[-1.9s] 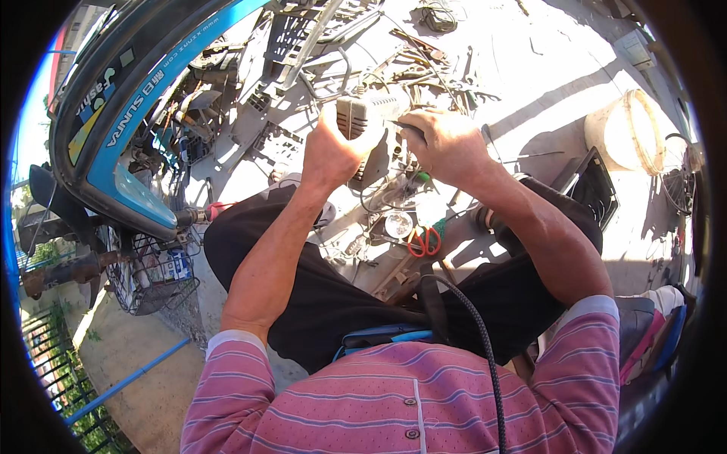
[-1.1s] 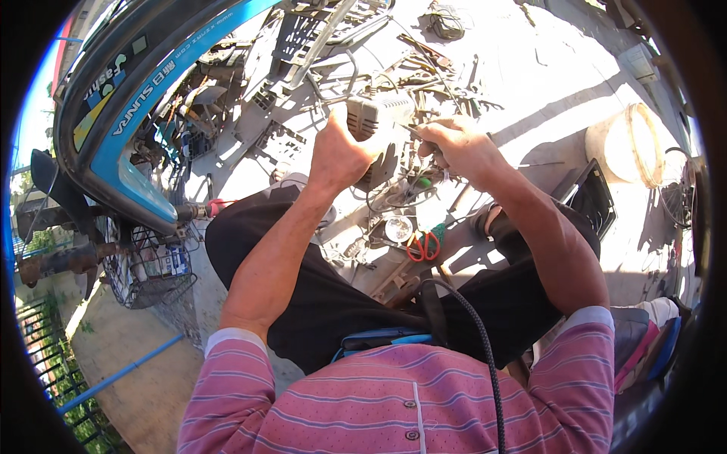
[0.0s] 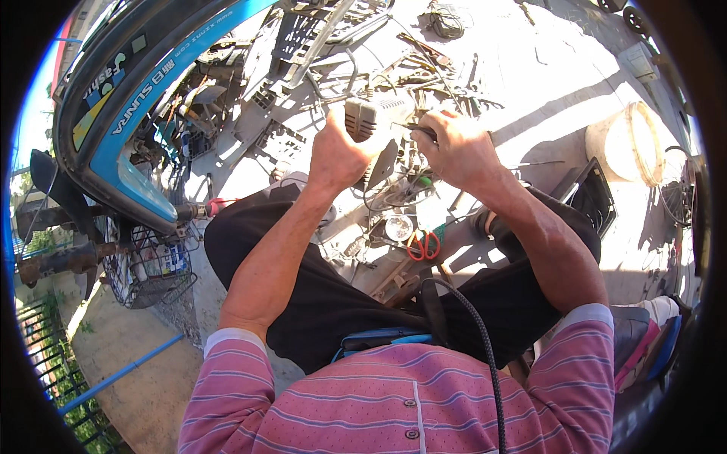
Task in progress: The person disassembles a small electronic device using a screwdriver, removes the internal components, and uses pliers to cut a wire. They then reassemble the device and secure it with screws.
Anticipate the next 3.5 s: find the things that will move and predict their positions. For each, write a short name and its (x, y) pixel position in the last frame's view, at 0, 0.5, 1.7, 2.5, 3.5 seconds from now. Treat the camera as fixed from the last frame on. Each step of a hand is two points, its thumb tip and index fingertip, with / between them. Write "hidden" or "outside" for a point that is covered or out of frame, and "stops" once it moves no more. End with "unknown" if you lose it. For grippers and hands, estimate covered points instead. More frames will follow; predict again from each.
dark plastic charger base shell: (381, 124) (379, 122) (385, 120) (386, 124) (396, 122)
right hand: (422, 133)/(427, 129) (419, 136)/(424, 129) (423, 145)/(425, 134) (410, 142)/(419, 137) (418, 137)/(426, 126)

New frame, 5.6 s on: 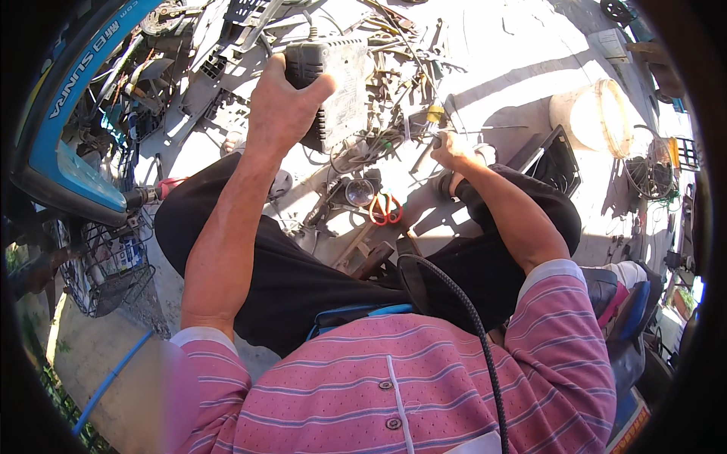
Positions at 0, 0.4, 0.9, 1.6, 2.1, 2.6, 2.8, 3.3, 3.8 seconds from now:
dark-handled screwdriver: (437, 141) (421, 117) (422, 115) (418, 128) (386, 135) (382, 134) (380, 133) (382, 134) (372, 138)
vented charger top cover: (299, 91) (288, 79) (304, 96) (271, 70) (259, 80) (269, 78) (268, 78) (276, 84) (292, 89)
dark plastic charger base shell: (340, 94) (328, 81) (346, 86) (320, 57) (305, 69) (316, 70) (314, 70) (322, 76) (334, 84)
left hand: (331, 79)/(304, 75) (331, 61)/(299, 53) (327, 52)/(324, 54) (250, 25)/(310, 23) (243, 39)/(292, 31) (255, 37)/(303, 34) (257, 36)/(306, 34) (275, 41)/(312, 41) (308, 56)/(322, 48)
right hand: (433, 147)/(437, 143) (420, 126)/(424, 125) (391, 104)/(389, 114) (406, 98)/(395, 107) (404, 138)/(375, 138) (399, 133)/(373, 134) (400, 132)/(373, 136) (397, 134)/(376, 132) (379, 140)/(369, 166)

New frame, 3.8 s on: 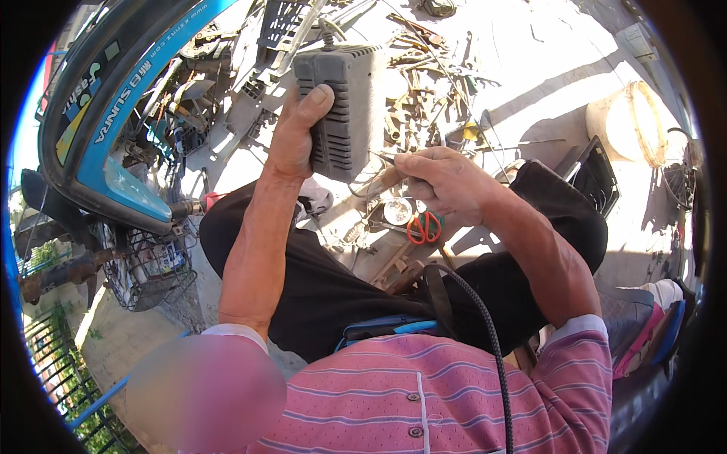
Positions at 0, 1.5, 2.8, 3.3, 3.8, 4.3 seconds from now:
dark-handled screwdriver: (395, 161) (401, 180) (405, 179) (404, 165) (413, 158) (412, 162)
vented charger top cover: (315, 118) (335, 126) (355, 125) (355, 122) (346, 121) (355, 124)
dark plastic charger base shell: (353, 111) (362, 129) (380, 133) (380, 126) (371, 123) (381, 127)
left hand: (324, 88)/(342, 77) (359, 105)/(348, 81) (390, 118)/(360, 77) (378, 101)/(358, 79) (368, 92)/(354, 81) (375, 99)/(359, 82)
right hand: (401, 163)/(394, 188) (395, 169)/(395, 196) (405, 176)/(415, 193) (404, 165)/(411, 172) (404, 162)/(410, 156) (411, 168)/(416, 160)

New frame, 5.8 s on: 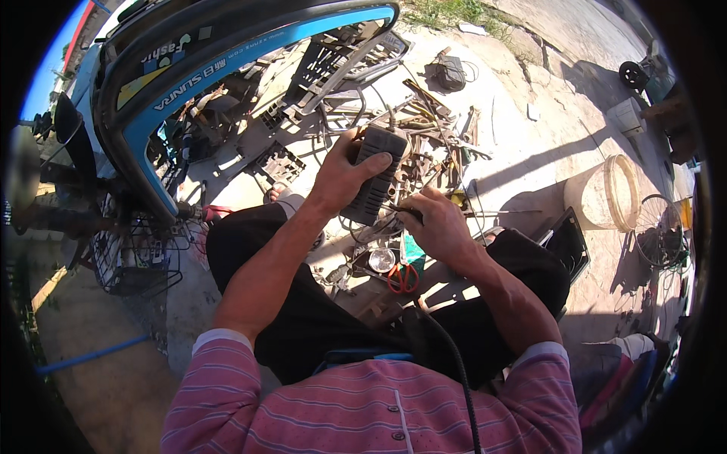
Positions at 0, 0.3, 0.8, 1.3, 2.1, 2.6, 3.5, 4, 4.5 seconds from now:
dark-handled screwdriver: (407, 211) (400, 213) (392, 215) (392, 202) (392, 197) (390, 200) (410, 210) (415, 199) (413, 200)
vented charger top cover: (362, 171) (362, 172) (354, 175) (350, 172) (349, 160) (353, 165) (361, 166) stops
dark plastic charger base shell: (384, 177) (383, 180) (380, 180) (375, 177) (372, 168) (377, 171) (383, 171) (384, 173) (383, 165)
left hand: (387, 158)/(375, 143) (385, 161)/(375, 143) (375, 163)/(368, 139) (366, 155)/(361, 134) (359, 145)/(357, 128) (366, 145)/(363, 129) (383, 144)/(375, 137) (381, 143)/(375, 136) (374, 136)/(372, 135)
right hand: (404, 216)/(407, 211) (402, 212)/(413, 225) (393, 215)/(404, 226) (393, 216)/(401, 221) (395, 209)/(400, 211) (394, 209)/(399, 213) (403, 213)/(406, 211) (397, 204)/(402, 211) (403, 204)/(403, 195)

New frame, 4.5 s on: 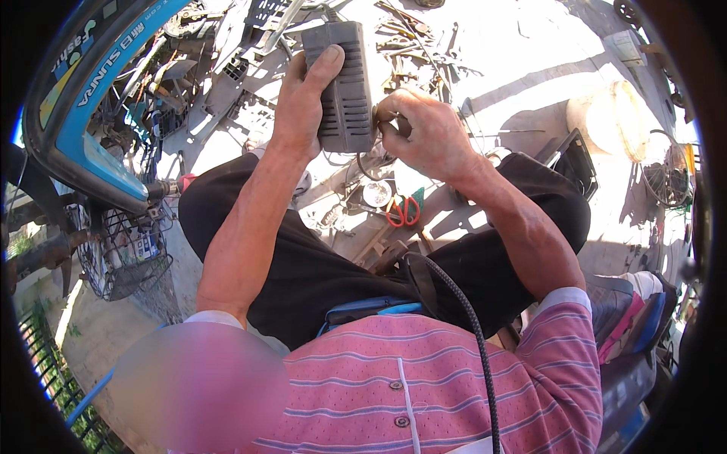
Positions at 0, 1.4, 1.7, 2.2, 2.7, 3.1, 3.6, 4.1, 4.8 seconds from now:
dark-handled screwdriver: (400, 123) (463, 151) (462, 102) hidden hidden hidden hidden hidden hidden
vented charger top cover: (326, 89) (309, 90) (319, 84) (355, 94) (381, 109) (352, 97) (323, 79) (316, 87) (322, 88)
dark plastic charger base shell: (356, 86) (336, 86) (348, 80) (385, 94) (415, 110) (431, 93) (436, 86) (440, 80) (440, 79)
brown circuit board: hidden hidden hidden hidden hidden (423, 99) (433, 87) (439, 84) (439, 83)
left hand: (336, 52)/(337, 55) (315, 49)/(317, 48) (332, 47)/(324, 44) (374, 60)/(351, 49) (404, 80)/(379, 53) (334, 50)/(371, 57) (273, 36)/(322, 36) (280, 47)/(316, 47) (296, 46)/(330, 50)
right hand: (388, 129)/(387, 118) (449, 158)/(453, 157) (440, 107)/(446, 111) (376, 111)/(391, 74) (396, 110)/(396, 97) (442, 79)/(400, 84) (475, 60)/(419, 62) (485, 53)/(414, 53) (486, 49)/(406, 50)

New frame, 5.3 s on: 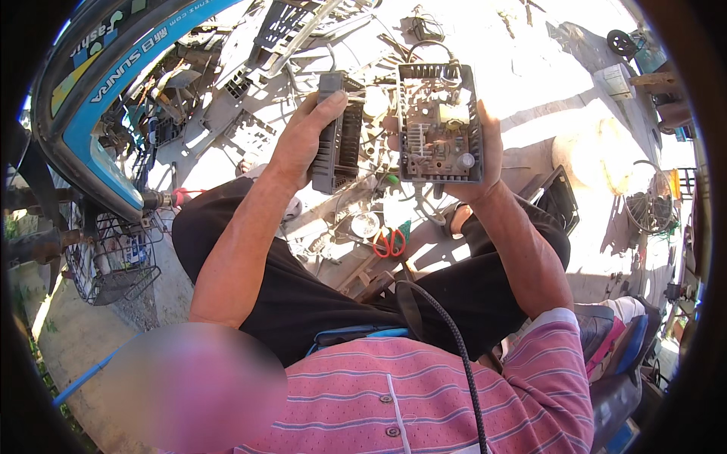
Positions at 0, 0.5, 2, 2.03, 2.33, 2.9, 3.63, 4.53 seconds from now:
vented charger top cover: (337, 133) (335, 142) (341, 175) (341, 175) (340, 175) (340, 180) (340, 190) (340, 190)
dark plastic charger base shell: (440, 124) (434, 124) (425, 141) (425, 141) (419, 141) (412, 152) (415, 162) (418, 142)
brown circuit board: (437, 128) (433, 129) (424, 143) (424, 143) (418, 143) (390, 159) (398, 170) (386, 138)
left hand: (340, 96)/(347, 101) (336, 114)/(345, 127) (357, 176)/(326, 180) (356, 177)/(327, 180) (357, 178)/(323, 181) (377, 120)/(372, 127) (375, 133)/(369, 102) (345, 106)/(331, 99)
right hand: (483, 97)/(414, 95) (480, 99)/(412, 95) (467, 117)/(421, 121) (465, 117)/(420, 121) (458, 116)/(409, 121) (403, 145)/(384, 163) (401, 154)/(392, 175) (427, 122)/(394, 138)

